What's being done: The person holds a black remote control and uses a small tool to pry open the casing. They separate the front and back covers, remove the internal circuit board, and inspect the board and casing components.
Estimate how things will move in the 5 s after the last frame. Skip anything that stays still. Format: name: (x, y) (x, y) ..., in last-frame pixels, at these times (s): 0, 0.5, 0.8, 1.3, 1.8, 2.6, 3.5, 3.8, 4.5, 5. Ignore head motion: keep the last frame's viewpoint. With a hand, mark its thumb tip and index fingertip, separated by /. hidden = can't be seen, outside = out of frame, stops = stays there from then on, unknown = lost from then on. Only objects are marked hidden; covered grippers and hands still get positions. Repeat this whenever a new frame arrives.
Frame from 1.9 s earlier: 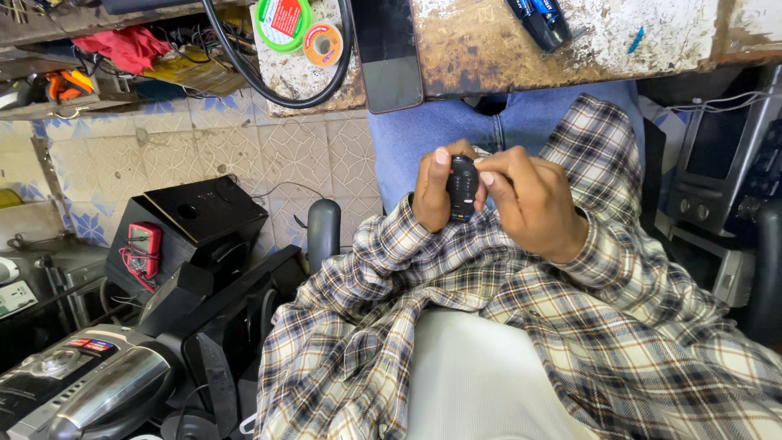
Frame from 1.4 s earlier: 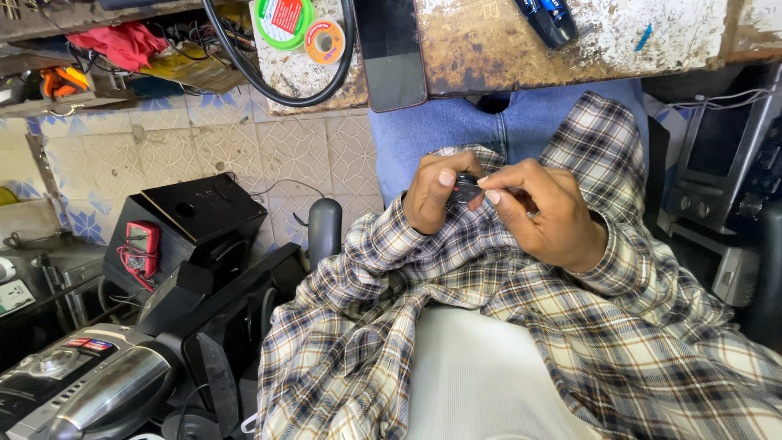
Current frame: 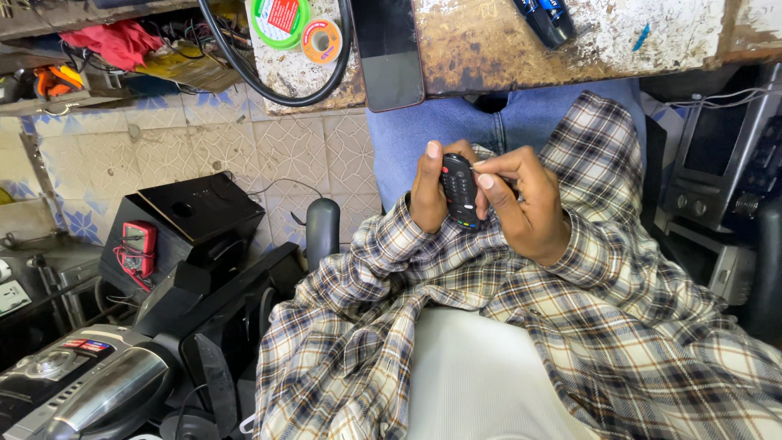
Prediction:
small metal blade: (473, 167) (474, 164) (489, 169) (483, 154) (479, 148) (478, 159) (467, 165) (464, 166) (457, 163) (457, 164)
left hand: (436, 144)/(485, 185) (439, 148)/(483, 186) (458, 149)/(492, 187) (451, 139)/(490, 175) (440, 135)/(486, 168) (433, 137)/(471, 164) (424, 136)/(467, 155) (422, 135)/(464, 161) (417, 127)/(457, 156) (420, 130)/(455, 152)
right hand: (488, 175)/(477, 165) (485, 173)/(473, 166) (503, 170)/(499, 169) (490, 160)/(480, 157) (487, 152)/(481, 141) (486, 160)/(479, 156) (475, 169)/(472, 162) (471, 169)/(470, 163) (466, 170)/(459, 156) (466, 168)/(460, 161)

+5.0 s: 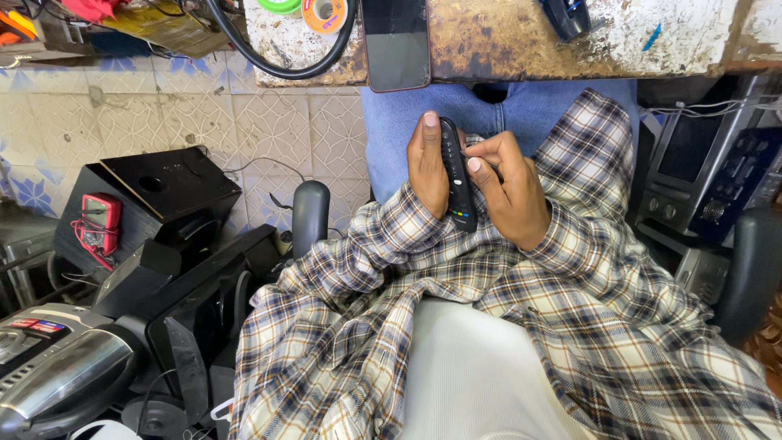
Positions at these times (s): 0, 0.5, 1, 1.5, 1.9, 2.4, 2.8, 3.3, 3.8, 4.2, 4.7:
black remote front cover with buttons: (456, 175) (456, 175) (460, 177) (458, 175) (450, 168) (450, 160) (444, 159) (442, 161) (428, 145) (428, 148) (423, 141)
small metal blade: (464, 153) (465, 153) (465, 153) (465, 153) (465, 156) (466, 159) (464, 166) (463, 174) (466, 169) (468, 165) (472, 160)
left hand: (427, 115)/(461, 141) (427, 117)/(450, 139) (433, 122)/(441, 140) (466, 125)/(452, 132) (458, 119)/(445, 126) (459, 114)/(446, 114) (448, 114)/(432, 114) (445, 111)/(430, 115) (430, 100)/(415, 102) (423, 97)/(409, 100) (408, 91)/(400, 95)
right hand: (474, 158)/(467, 150) (474, 157)/(467, 151) (475, 160)/(468, 154) (474, 156)/(471, 148) (469, 172)/(466, 163) (473, 164)/(469, 154) (468, 178)/(463, 166) (470, 173)/(466, 166) (468, 170)/(465, 163) (468, 166)/(463, 160) (480, 163)/(481, 159)

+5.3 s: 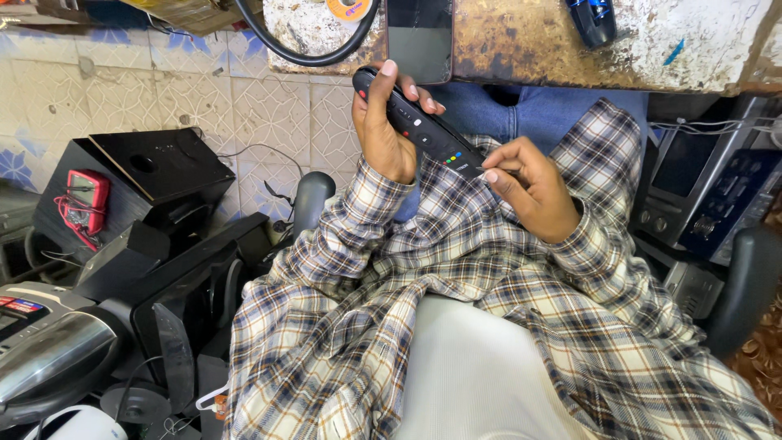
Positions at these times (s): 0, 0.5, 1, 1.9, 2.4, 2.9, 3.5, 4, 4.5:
black remote front cover with buttons: (420, 123) (435, 108) (442, 98) (445, 68) (494, 45) (524, 24) (526, 26) (522, 24) (518, 22)
black remote back casing: hidden hidden hidden (434, 94) (447, 100) (448, 93) (452, 96) (455, 96) (461, 100)
green and orange circuit board: hidden hidden hidden (437, 85) (448, 94) (449, 90) (454, 93) (457, 95) (463, 99)
small metal blade: (483, 175) hidden hidden (513, 11) (513, 11) hidden hidden hidden hidden
left hand: (389, 65)/(389, 71) (360, 58)/(415, 48) (359, 56)/(415, 49) (433, 79)/(443, 33) (420, 69)/(453, 60) (426, 68)/(457, 54) (431, 70)/(465, 44) (433, 72)/(467, 44) (444, 78)/(477, 53)
right hand: (490, 173)/(489, 169) (546, 79)/(538, 51) (517, 40)/outside (493, 119)/(480, 77) (521, 73)/(528, 45) (540, 52)/(552, 19) (539, 51)/(552, 21) (543, 48)/(552, 23) (542, 54)/(550, 17)

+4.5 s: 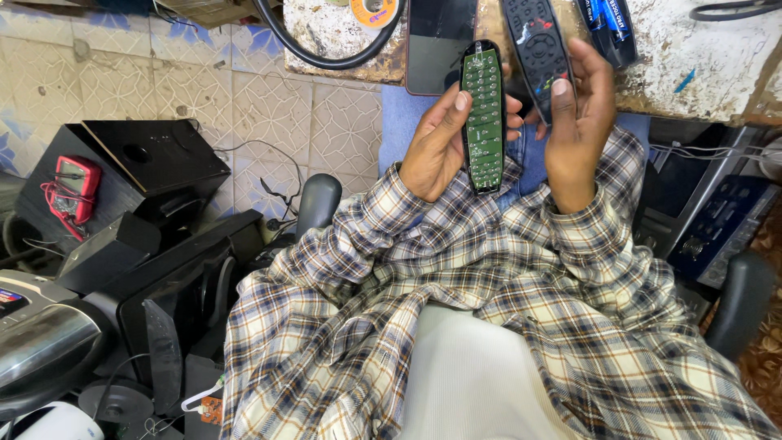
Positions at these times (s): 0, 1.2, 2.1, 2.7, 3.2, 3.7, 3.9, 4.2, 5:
black remote front cover with buttons: (540, 46) (573, 39) stops
black remote back casing: (483, 120) (451, 108) (455, 110) (448, 93) outside (479, 1) stops
green and orange circuit board: (483, 117) (453, 106) (472, 78) (520, 75) (569, 74) (581, 114) (578, 144) (569, 147) (559, 199)
left hand: (466, 96)/(499, 74) (417, 76)/(452, 41) (434, 81)/(449, 58) (446, 70)/(461, 54) outside (581, 93)/(598, 32) (591, 107)/(585, 19) (578, 102)/(570, 33) (584, 173)/(611, 145)
right hand: (564, 80)/(573, 45) (485, 176)/(494, 146) (510, 145)/(508, 130) (526, 137)/(522, 142) (591, 160)/(578, 178) (587, 185)/(565, 199) (591, 215)/(572, 227) (583, 217)/(567, 227) (516, 263)/(518, 225)

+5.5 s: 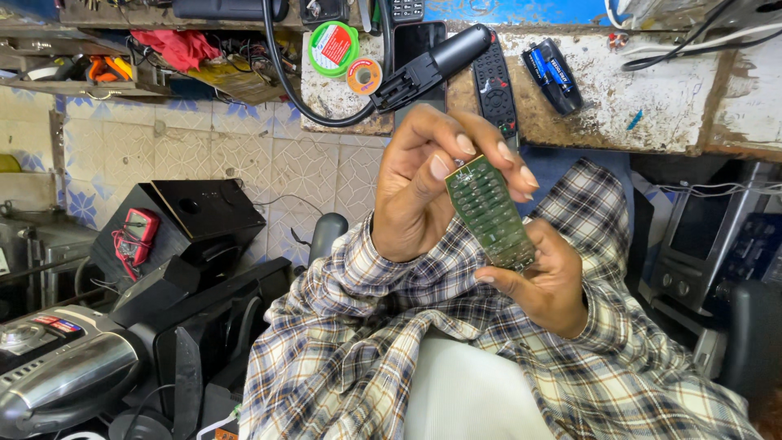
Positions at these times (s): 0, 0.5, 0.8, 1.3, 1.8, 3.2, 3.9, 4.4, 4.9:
black remote front cover with buttons: (495, 88) (495, 88) (495, 88) (495, 88) (495, 88) (495, 88) (495, 88) (500, 27) (526, 44)
green and orange circuit board: (490, 213) (492, 214) (492, 213) (495, 216) (514, 260) (506, 241) (439, 157) (467, 165) (470, 160)
left hand: (442, 163)/(466, 153) (442, 162)/(469, 154) (447, 157)/(470, 147) (454, 145)/(481, 136) (483, 172)/(507, 168) (478, 152)/(500, 147) (429, 149)/(432, 173) (461, 156)/(465, 176) (464, 154)/(470, 168)
right hand: (481, 273)/(511, 257) (483, 267)/(503, 246) (482, 265)/(497, 252) (492, 275)/(491, 273) (514, 327)/(496, 327) (501, 296)/(498, 314) (476, 163)/(483, 149) (504, 104)/(504, 80) (517, 131)/(511, 116)

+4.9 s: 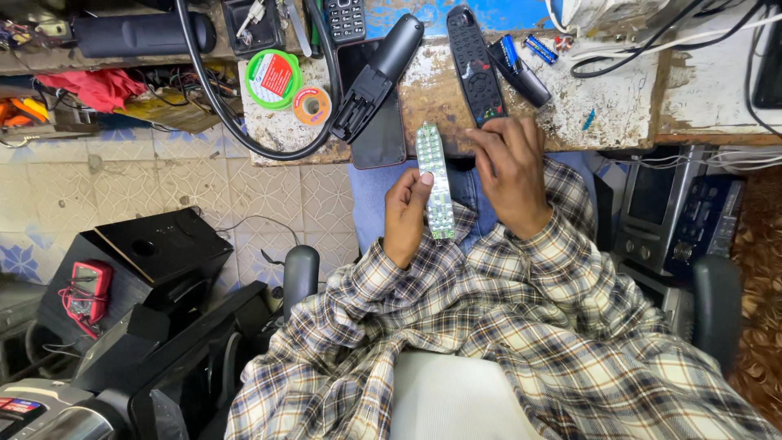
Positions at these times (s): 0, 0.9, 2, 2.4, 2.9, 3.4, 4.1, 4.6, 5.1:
black remote front cover with buttons: (475, 67) (505, 53) (480, 73) stops
green and orange circuit board: (435, 181) (437, 187) (443, 165) (448, 161) (446, 157) stops
small metal blade: hidden hidden hidden (461, 65) (470, 104) (483, 141) (430, 131) stops
left hand: (428, 175)/(436, 189) (430, 179)/(431, 198) (437, 159)/(433, 186) (443, 160)/(445, 188) (442, 158)/(447, 188) (441, 156)/(441, 190) (447, 163)/(439, 197) (442, 160)/(438, 194) (437, 166)/(435, 195)
right hand: (477, 146)/(469, 133) (504, 99)/(530, 60) (515, 84)/(486, 71) (465, 94)/(464, 76) (462, 155)/(472, 114) (490, 147)/(486, 148) (438, 130)/(442, 129) (438, 125)/(439, 130) (440, 131)/(440, 136)

